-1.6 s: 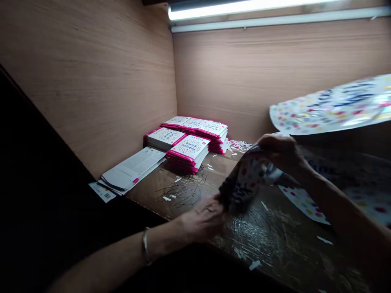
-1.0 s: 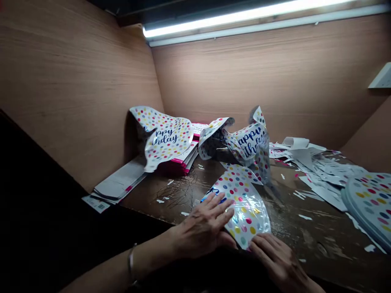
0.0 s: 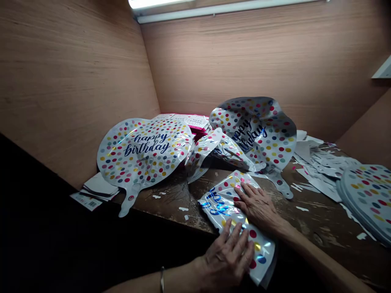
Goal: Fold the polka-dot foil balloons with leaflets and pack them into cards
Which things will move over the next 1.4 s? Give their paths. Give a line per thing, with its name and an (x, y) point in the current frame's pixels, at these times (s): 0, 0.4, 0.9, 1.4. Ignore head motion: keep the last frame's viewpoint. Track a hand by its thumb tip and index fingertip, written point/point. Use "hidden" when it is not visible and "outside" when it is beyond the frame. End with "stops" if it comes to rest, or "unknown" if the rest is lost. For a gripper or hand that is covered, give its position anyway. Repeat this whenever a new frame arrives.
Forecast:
folded polka-dot foil balloon: (237, 224) (236, 197) (228, 200) (245, 193)
left hand: (247, 264)/(253, 241) (225, 211)/(231, 208) (216, 201)/(217, 200) (231, 183)/(244, 195)
right hand: (237, 202)/(234, 189) (260, 179)/(251, 174) (237, 217)/(221, 207) (253, 203)/(242, 203)

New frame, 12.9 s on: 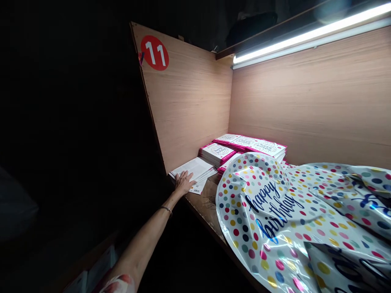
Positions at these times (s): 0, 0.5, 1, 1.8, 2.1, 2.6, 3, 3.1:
white and pink card sleeve: (192, 169) (262, 161) outside outside outside outside outside (347, 292)
left hand: (195, 175)/(192, 171) (238, 195)/(244, 188) outside outside outside outside outside outside

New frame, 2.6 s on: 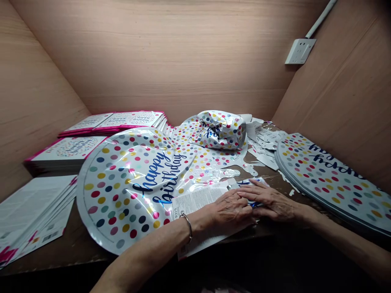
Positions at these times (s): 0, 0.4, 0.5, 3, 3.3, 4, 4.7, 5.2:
white and pink card sleeve: (209, 215) (208, 217) (208, 206) (215, 197) (216, 197) (210, 200) (208, 199) (212, 202)
left hand: (256, 223)/(254, 214) (253, 226)/(248, 223) (249, 222)/(245, 219) (201, 185)/(205, 176) (202, 186)/(205, 176) (231, 237)/(226, 199) (227, 227)/(226, 199) (231, 237)/(227, 199)
right hand: (253, 211)/(238, 196) (242, 220)/(227, 211) (239, 214)/(224, 205) unknown

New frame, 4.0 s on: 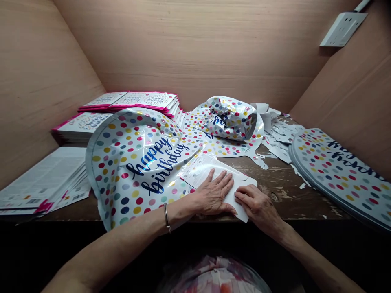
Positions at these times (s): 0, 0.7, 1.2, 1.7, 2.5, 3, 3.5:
white and pink card sleeve: (219, 182) (217, 182) (221, 184) (228, 188) (222, 179) (229, 190) (241, 181)
left hand: (238, 216)/(234, 184) (233, 208)/(234, 184) (238, 216)/(236, 184) (225, 210)/(236, 198) (212, 196)/(211, 198) (221, 233)/(227, 212) (259, 138)/(253, 149)
right hand: (239, 198)/(234, 199) (236, 203)/(226, 202) (269, 177)/(269, 184) (289, 246)/(277, 226) (240, 195)/(244, 201) (238, 228)/(226, 219) (291, 154)/(273, 144)

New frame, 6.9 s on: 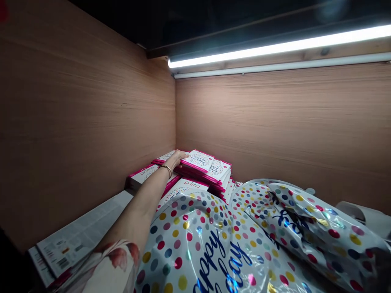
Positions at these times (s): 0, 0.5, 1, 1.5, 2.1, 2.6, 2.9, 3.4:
white and pink card sleeve: (199, 160) (211, 168) (212, 168) (216, 176) stops
round polka-dot birthday foil balloon: (211, 256) (211, 256) (211, 256) outside outside outside outside outside
left hand: (190, 154)/(188, 156) (211, 175)/(211, 163) (222, 176)/(220, 166) unknown

